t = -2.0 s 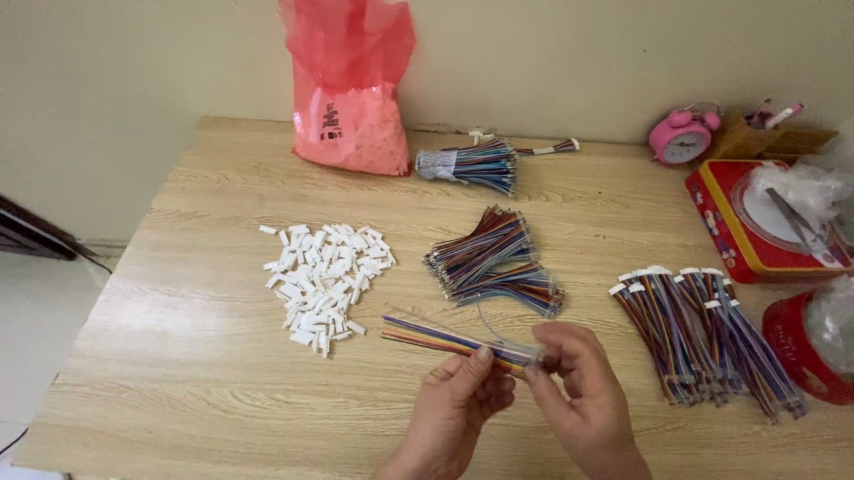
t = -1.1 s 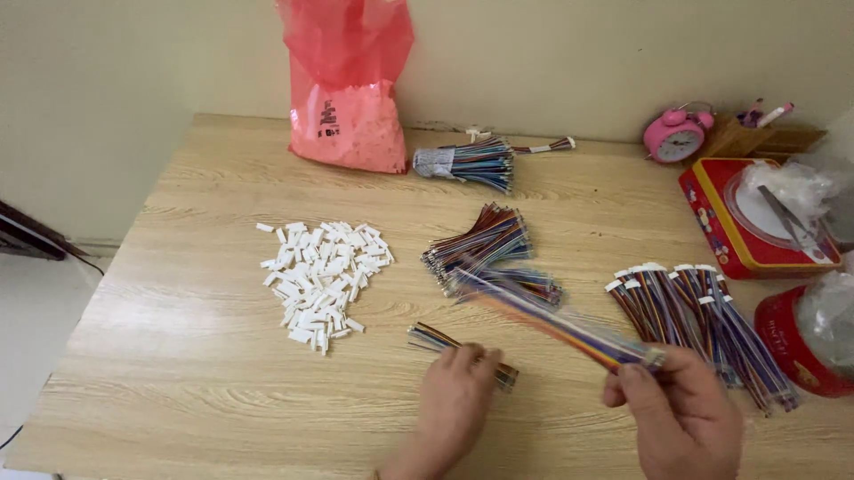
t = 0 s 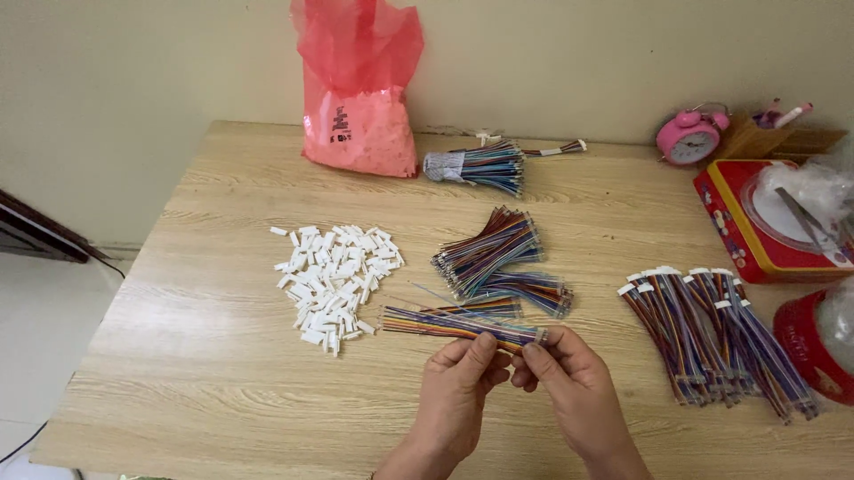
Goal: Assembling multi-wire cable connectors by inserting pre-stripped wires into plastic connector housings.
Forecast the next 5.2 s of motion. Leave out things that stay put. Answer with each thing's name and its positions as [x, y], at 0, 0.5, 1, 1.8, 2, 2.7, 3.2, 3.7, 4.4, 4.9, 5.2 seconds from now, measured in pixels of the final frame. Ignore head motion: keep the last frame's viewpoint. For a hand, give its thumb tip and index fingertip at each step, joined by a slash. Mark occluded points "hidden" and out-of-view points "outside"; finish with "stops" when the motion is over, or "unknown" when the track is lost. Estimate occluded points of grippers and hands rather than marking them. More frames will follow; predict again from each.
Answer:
multicolored wire strip: [464, 328] [470, 331] [483, 331] [478, 345] [481, 348] [471, 352] [476, 350] [477, 356] [473, 357] [473, 358] [473, 350]
left hand: [485, 337]/[499, 351] [471, 331]/[482, 346] [447, 323]/[458, 333] [458, 331]/[464, 343] [459, 334]/[469, 341] [462, 345]/[470, 358] [462, 346]/[475, 352] [458, 354]/[468, 351] [424, 348]/[422, 338] [371, 334]/[373, 327] [428, 356]/[433, 344]
right hand: [533, 349]/[521, 345] [537, 354]/[527, 352] [550, 359]/[542, 353] [483, 357]/[480, 340] [483, 346]/[484, 330] [474, 352]/[466, 347] [475, 357]/[470, 362] [476, 364]/[471, 372] [471, 367]/[468, 375] [470, 364]/[467, 375] [472, 358]/[467, 368]

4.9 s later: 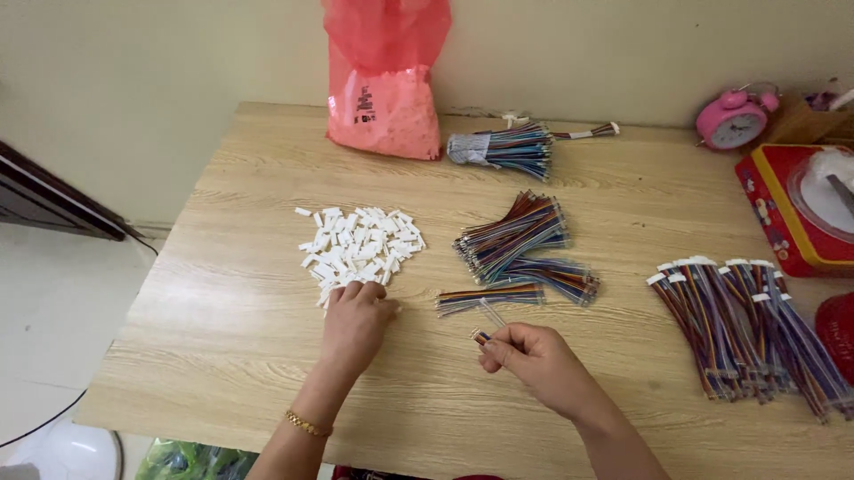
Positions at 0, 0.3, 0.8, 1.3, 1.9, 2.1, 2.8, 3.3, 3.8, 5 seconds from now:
multicolored wire strip: [494, 340] [495, 332] [499, 335] [512, 355] [518, 362] stops
white plastic connector housing: hidden hidden [471, 348] [458, 334] [467, 340] stops
left hand: [393, 312]/[394, 305] [448, 336]/[454, 325] [464, 345]/[473, 338] [452, 335]/[466, 313] [458, 340]/[476, 318] [459, 341]/[478, 320] [463, 347]/[478, 325] [461, 344]/[478, 324] [462, 342]/[479, 326] [464, 349]/[476, 327]
right hand: [490, 346]/[488, 357] [492, 339]/[488, 349] [493, 345]/[485, 348] [488, 355]/[490, 367] [491, 360]/[494, 371] stops

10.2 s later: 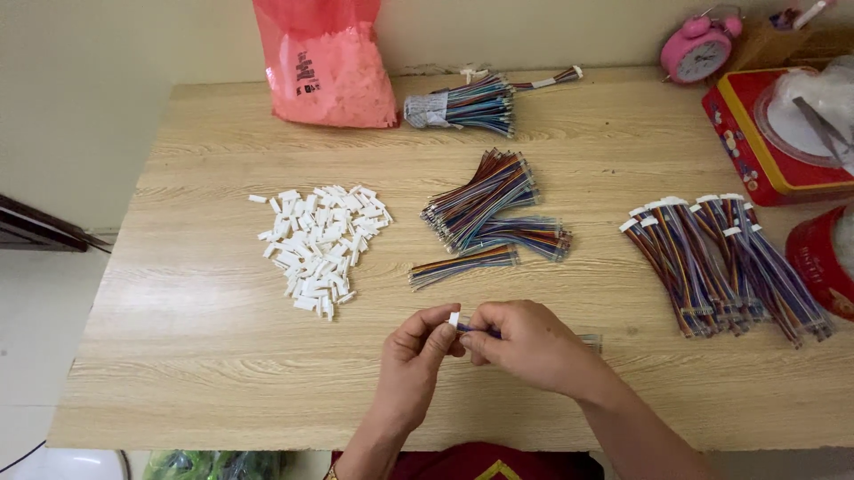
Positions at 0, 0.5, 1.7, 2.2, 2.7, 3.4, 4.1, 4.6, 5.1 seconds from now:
multicolored wire strip: [498, 332] [498, 331] [495, 325] [495, 324] [488, 327] [451, 307] [472, 305] [451, 310] [478, 320]
white plastic connector housing: [454, 321] [455, 324] [447, 321] [449, 321] [446, 318] [382, 306] hidden hidden [410, 303]
left hand: [451, 330]/[458, 311] [449, 328]/[458, 311] [440, 326]/[445, 303] [446, 327]/[452, 308] [443, 323]/[450, 305] [379, 310]/[385, 292] [443, 311]/[429, 289] [476, 315]/[478, 315] [408, 299]/[420, 304]
right hand: [467, 339]/[476, 348] [466, 334]/[476, 348] [461, 329]/[465, 336] [458, 327]/[463, 330] [459, 336]/[467, 342] [505, 304]/[500, 297] [499, 300]/[498, 307] [491, 315]/[492, 323] [542, 320]/[542, 331]

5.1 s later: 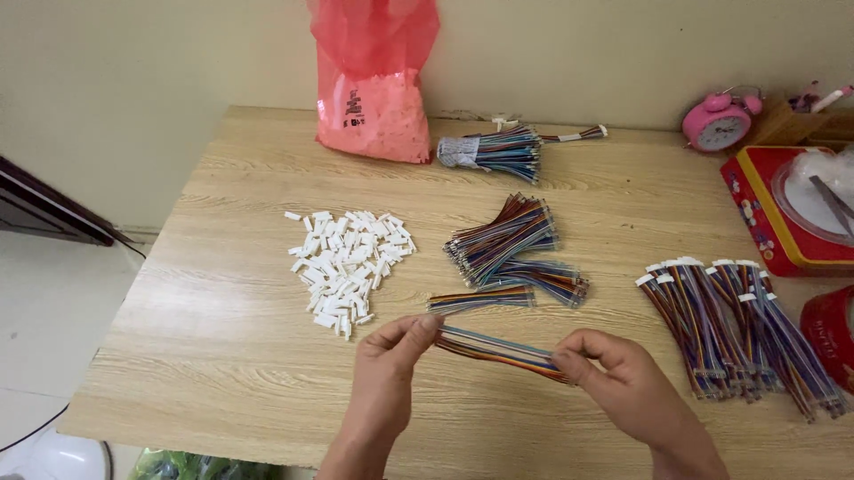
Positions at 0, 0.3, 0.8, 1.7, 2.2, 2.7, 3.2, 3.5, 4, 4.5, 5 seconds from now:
multicolored wire strip: [496, 352] [494, 346] [488, 353] [498, 370] [495, 372] [494, 382] [491, 376] [482, 361] stops
white plastic connector housing: [434, 328] [430, 320] hidden hidden hidden hidden [457, 363] [459, 352] stops
left hand: [433, 324]/[443, 330] [454, 332]/[462, 337] [470, 337]/[480, 335] [473, 342]/[483, 338] [469, 341]/[480, 343] [459, 337]/[473, 348] [455, 357]/[461, 364] [451, 342]/[461, 355] stops
right hand: [559, 360]/[557, 370] [540, 339]/[535, 329] [489, 344]/[491, 353] [492, 345]/[492, 345] [492, 349]/[493, 349] [486, 351]/[490, 360] [488, 349]/[492, 360] [487, 354]/[495, 363] stops

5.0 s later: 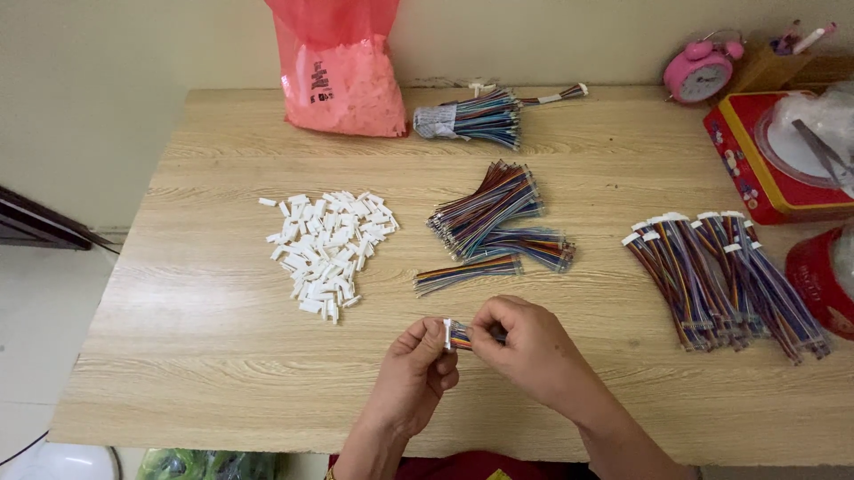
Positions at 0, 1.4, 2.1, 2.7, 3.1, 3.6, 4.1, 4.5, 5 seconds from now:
multicolored wire strip: [466, 336] [470, 337] [469, 339] [471, 342] [479, 347] [480, 345] [479, 350] stops
left hand: [436, 323]/[448, 331] [447, 328]/[461, 327] [448, 330]/[461, 331] [453, 332]/[464, 334] [457, 338]/[465, 345] [456, 334]/[464, 338] [458, 340]/[464, 347] [448, 336]/[454, 346] [459, 343]/[461, 353]

